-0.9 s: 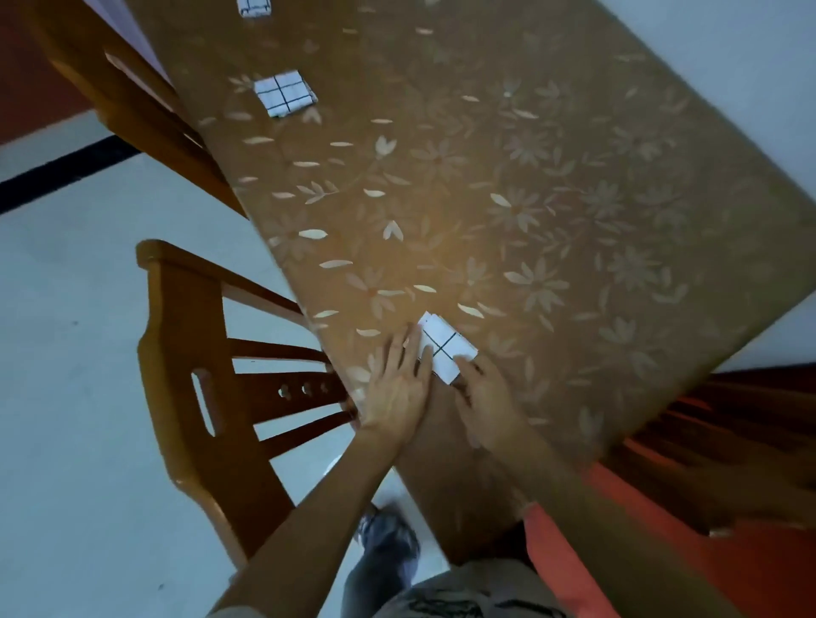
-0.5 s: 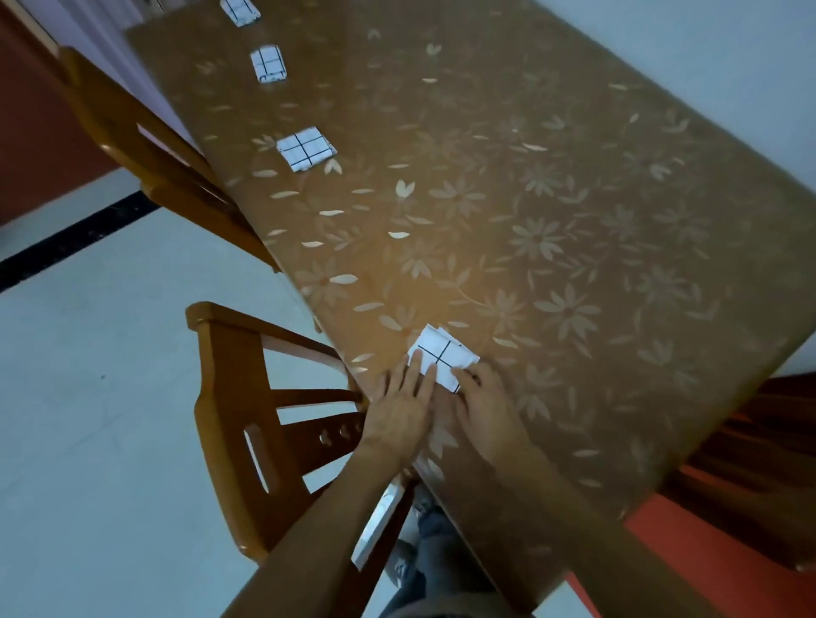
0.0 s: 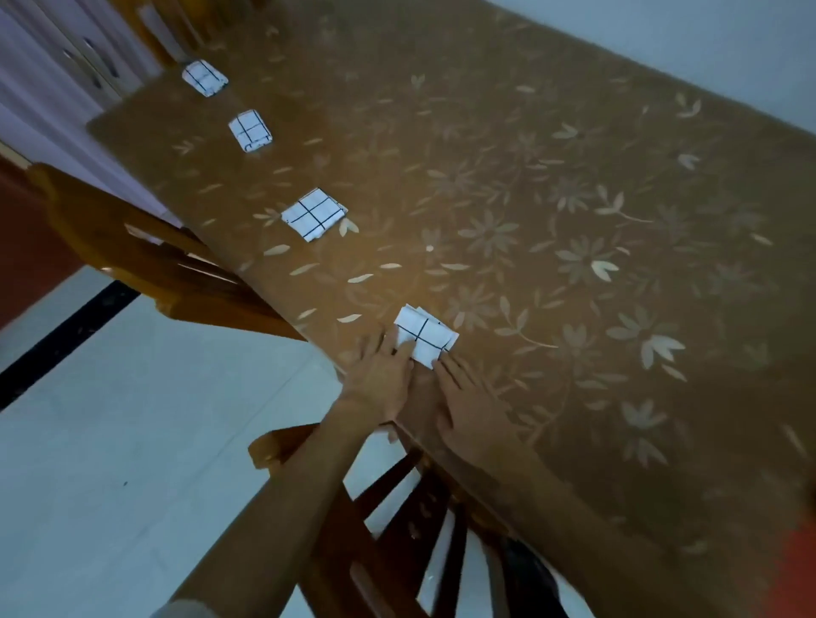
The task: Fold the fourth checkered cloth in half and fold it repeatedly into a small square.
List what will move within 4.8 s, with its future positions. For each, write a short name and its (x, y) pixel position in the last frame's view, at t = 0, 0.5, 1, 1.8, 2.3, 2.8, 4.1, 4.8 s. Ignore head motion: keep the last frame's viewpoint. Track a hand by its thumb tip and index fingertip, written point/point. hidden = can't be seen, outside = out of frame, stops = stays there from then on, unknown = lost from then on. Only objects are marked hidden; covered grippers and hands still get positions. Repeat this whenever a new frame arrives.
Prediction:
folded white checkered cloth: (425, 335) (374, 300) (382, 264) (381, 258) stops
folded white checkered cloth: (250, 130) (250, 130) (250, 130) (250, 130) (250, 130) (263, 152) (321, 219) (321, 219)
folded white checkered cloth: (204, 78) (204, 78) (204, 78) (204, 78) (204, 78) (204, 78) (204, 77) (234, 129)
left hand: (408, 365)/(410, 333) (326, 332)/(349, 299) (351, 285)/(364, 270) (293, 228)/(310, 196) (293, 205)/(310, 185) (239, 142)/(254, 138) (190, 79)/(199, 73) (215, 128)/(228, 132)
right hand: (440, 407)/(436, 368) (368, 356)/(388, 324) (374, 288)/(387, 281) (309, 240)/(328, 226) (296, 227)/(314, 212) (244, 145)/(268, 142) (191, 96)/(203, 80) (222, 147)/(237, 141)

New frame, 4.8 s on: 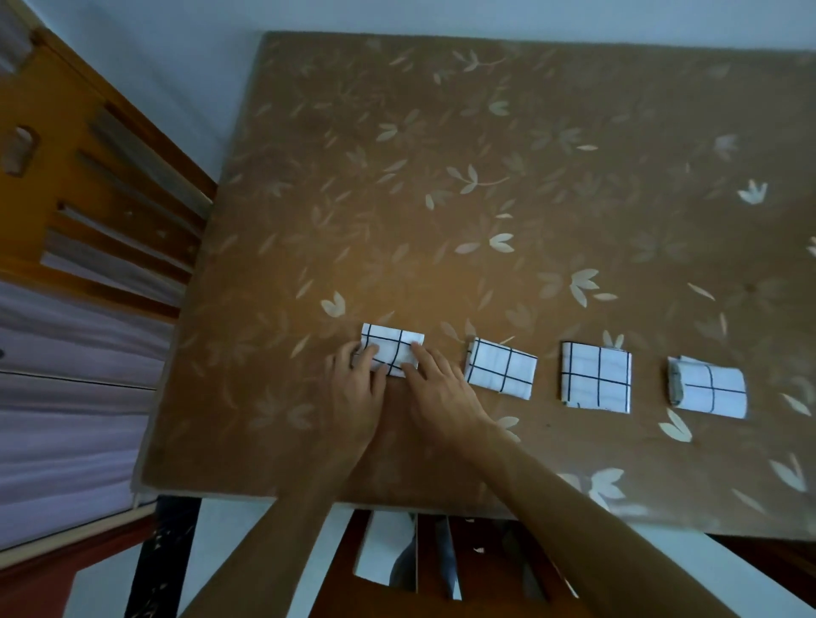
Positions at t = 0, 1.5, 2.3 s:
folded white checkered cloth: (390, 349) (440, 351) (438, 354)
left hand: (379, 366)/(374, 355) (446, 373)/(442, 333) (507, 391)/(512, 366)
right hand: (415, 386)/(409, 361) (481, 386)/(476, 350) (561, 403)/(550, 376)

